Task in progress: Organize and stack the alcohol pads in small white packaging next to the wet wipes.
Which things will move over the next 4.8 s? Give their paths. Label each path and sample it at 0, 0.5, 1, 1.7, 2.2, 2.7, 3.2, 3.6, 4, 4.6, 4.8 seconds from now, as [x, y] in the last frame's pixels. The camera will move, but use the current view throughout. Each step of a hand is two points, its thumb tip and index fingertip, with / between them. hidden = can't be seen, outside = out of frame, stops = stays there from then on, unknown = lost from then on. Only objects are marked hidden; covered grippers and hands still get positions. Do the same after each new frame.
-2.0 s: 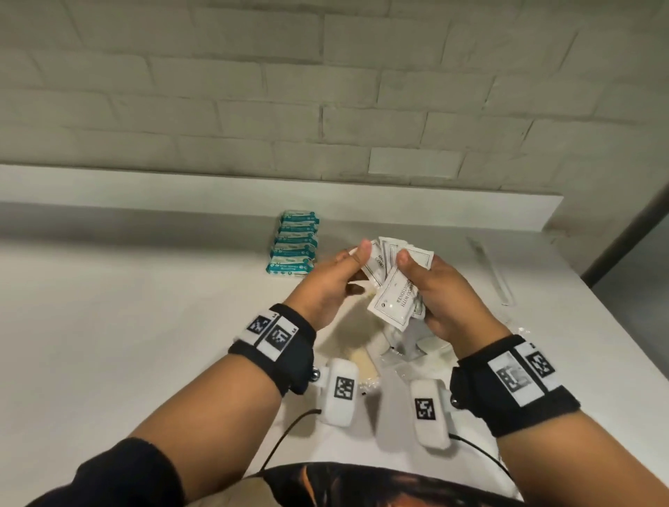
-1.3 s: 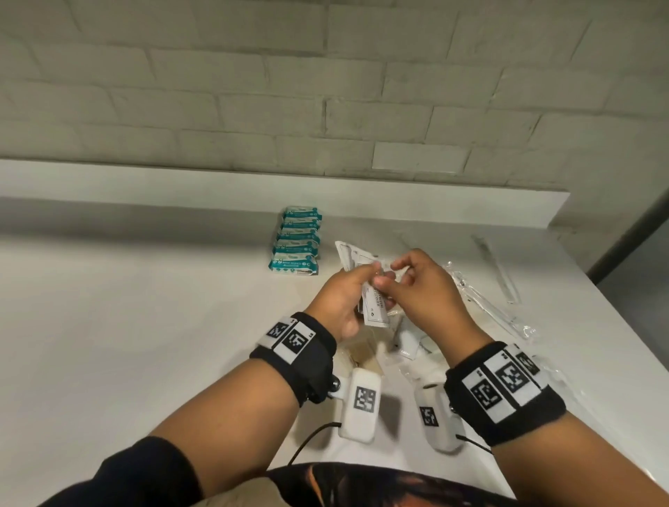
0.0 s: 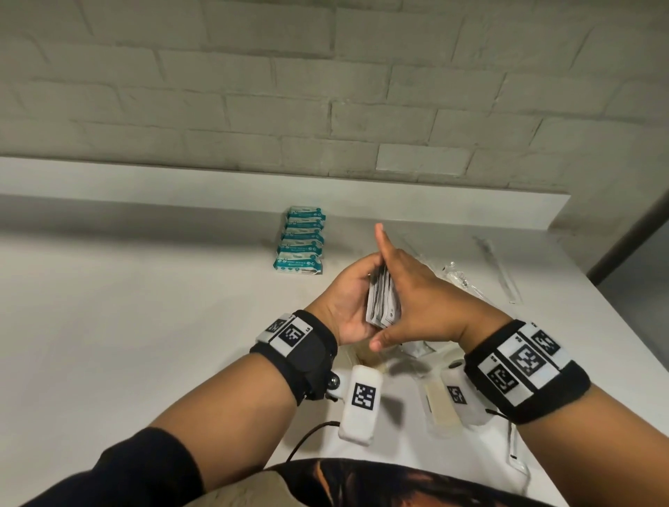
stack of printed white alcohol pads: [383, 297] [371, 273] [378, 260] [358, 223] [362, 218] stops
left hand: [395, 250]/[425, 271] [368, 243]/[389, 254] [378, 239]/[396, 254] [346, 232]/[352, 218] [348, 215]/[346, 209] [342, 210]/[344, 212] [352, 206]/[348, 212] [403, 291]/[403, 293] [434, 332]/[408, 324] [397, 335]/[389, 328] [423, 337]/[416, 331]
right hand: [368, 349]/[385, 220] [366, 292]/[389, 225] [379, 287]/[390, 267] [365, 242]/[363, 227] [370, 229]/[363, 213] [395, 215]/[394, 221] [390, 217]/[389, 217] [422, 286]/[412, 287] [419, 284]/[418, 275] [445, 295]/[453, 293] [470, 316]/[458, 294]

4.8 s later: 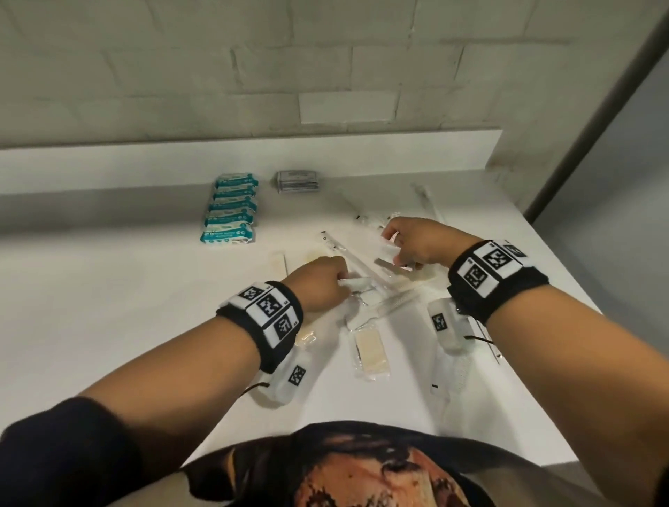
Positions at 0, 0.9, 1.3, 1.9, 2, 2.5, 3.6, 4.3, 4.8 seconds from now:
stack of plain white alcohol pads: hidden hidden hidden hidden hidden [537, 240] [362, 231] [285, 253] [284, 250]
left hand: [348, 289]/[341, 283] [370, 332]/[349, 315] [357, 305]/[355, 305] [493, 337]/[493, 316] [502, 339]/[502, 313] [480, 273]/[462, 262] [358, 253]/[353, 239] [293, 253]/[308, 239] [291, 235]/[296, 227]
right hand: [395, 261]/[384, 242] [434, 354]/[423, 317] [505, 275]/[501, 259] [494, 279]/[511, 275] [505, 265]/[512, 263] [523, 244]/[524, 228] [389, 234]/[387, 226] [341, 226]/[337, 217] [317, 262]/[293, 243]

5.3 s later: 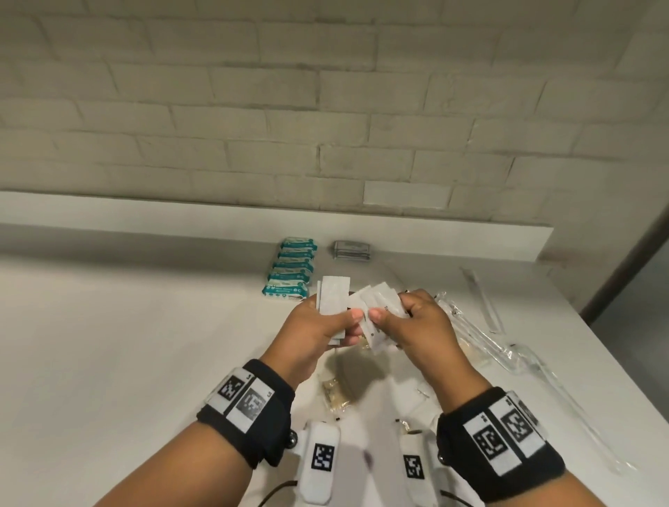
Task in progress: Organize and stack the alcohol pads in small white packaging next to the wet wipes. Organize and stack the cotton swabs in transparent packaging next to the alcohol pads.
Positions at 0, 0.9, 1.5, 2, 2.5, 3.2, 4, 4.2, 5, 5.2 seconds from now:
stack of plain white alcohol pads: [359, 310] [382, 320] [379, 319] [367, 315] [345, 296] [355, 318] [360, 279] [360, 275] [358, 267] [354, 266]
left hand: [359, 314]/[358, 306] [376, 312]/[378, 332] [367, 320]/[364, 310] [373, 311]/[390, 305] [364, 284]/[368, 292] [373, 293]/[377, 301] [354, 253]/[352, 250] [351, 275]/[355, 260] [349, 276]/[347, 269] [360, 269]/[350, 248]
right hand: [371, 308]/[374, 310] [388, 322]/[364, 293] [384, 296]/[380, 296] [370, 290]/[368, 281] [347, 326]/[390, 271] [343, 355]/[351, 251] [365, 283]/[369, 279] [361, 278]/[363, 278] [360, 280]/[361, 269] [375, 259]/[379, 247]

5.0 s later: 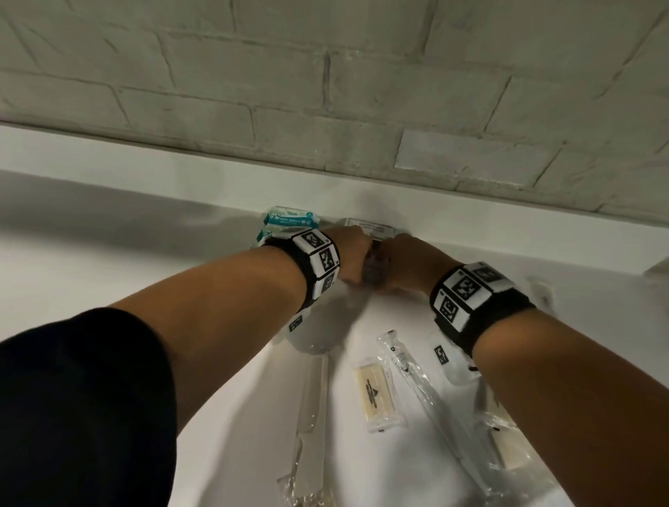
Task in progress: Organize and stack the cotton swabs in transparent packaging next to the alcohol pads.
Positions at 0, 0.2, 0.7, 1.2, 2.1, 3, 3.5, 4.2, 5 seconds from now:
clear cotton swab packet: [376, 394] [376, 394] [376, 394] [368, 428] [331, 436] [376, 424] outside [425, 497] [454, 390]
clear cotton swab packet: hidden hidden [508, 444] [506, 424] [505, 487] outside outside outside outside
left hand: [360, 283]/[358, 267] [377, 280]/[365, 240] [386, 443]/[413, 396] outside/[398, 441] outside/[337, 478] outside outside outside outside
right hand: [376, 290]/[378, 268] [403, 266]/[411, 243] [493, 408]/[463, 360] [549, 439]/[492, 396] outside/[510, 467] outside outside outside outside

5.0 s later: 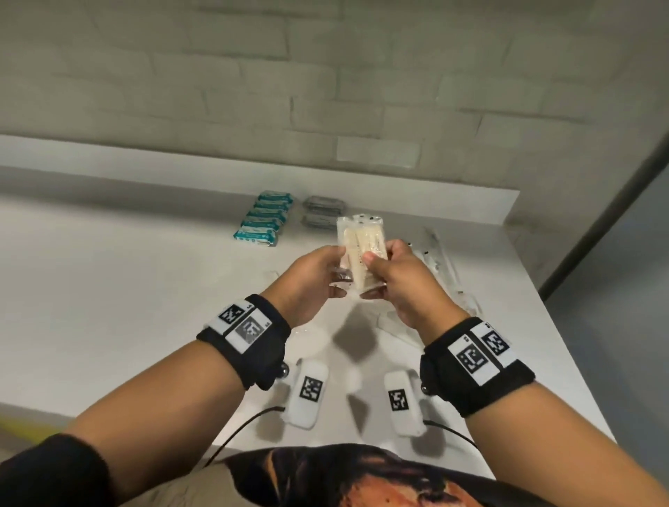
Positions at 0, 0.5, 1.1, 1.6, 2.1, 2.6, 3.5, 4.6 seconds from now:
clear cotton swab packet: [353, 251] [289, 239] [249, 224] [261, 227] [275, 236] [267, 263] [264, 241] [264, 246]
clear cotton swab packet: [370, 246] [295, 227] [256, 219] [277, 232] [283, 252] [312, 303] [312, 325] hidden
clear cotton swab packet: hidden hidden hidden hidden hidden hidden [285, 246] [314, 325]
left hand: [346, 249]/[367, 253] [310, 237]/[326, 235] [269, 218]/[278, 220] [288, 240]/[289, 230] [296, 254]/[301, 240] [274, 249]/[278, 246] [286, 251]/[292, 242] [287, 256]/[294, 251]
right hand: [364, 253]/[368, 250] [313, 240]/[327, 242] [292, 240]/[287, 235] [297, 237]/[303, 225] [304, 244]/[307, 240] [328, 281]/[330, 285] [298, 254]/[304, 256] [294, 252]/[304, 252]

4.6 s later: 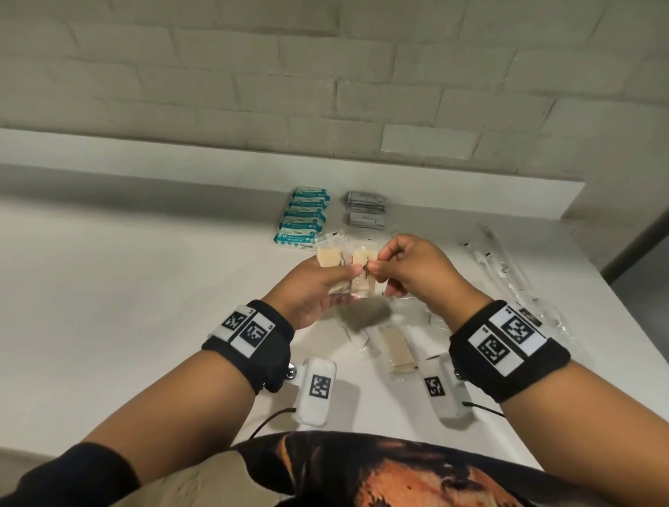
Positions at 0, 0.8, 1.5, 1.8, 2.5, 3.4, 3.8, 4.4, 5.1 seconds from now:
clear cotton swab packet: [330, 257] [330, 255] [328, 270] [325, 265] [329, 258] [324, 273] [338, 268] [361, 280] [403, 350]
clear cotton swab packet: hidden hidden hidden [353, 278] [361, 272] [400, 347] [403, 349] [403, 349] hidden
clear cotton swab packet: [363, 270] [369, 264] [396, 346] [393, 346] [393, 346] hidden hidden hidden hidden
left hand: [360, 269]/[365, 262] [359, 269]/[354, 258] [344, 273]/[352, 260] [354, 274]/[358, 263] [358, 272]/[352, 256] [298, 234]/[349, 260] [359, 284]/[356, 261] [360, 280]/[358, 270] [388, 348]/[388, 361]
right hand: [367, 264]/[377, 262] [375, 270]/[381, 271] [388, 322]/[392, 318] [363, 272]/[368, 272] [372, 256]/[372, 244] [393, 319]/[399, 321] [369, 267]/[380, 274] [369, 264]/[374, 264] [402, 312]/[418, 316]

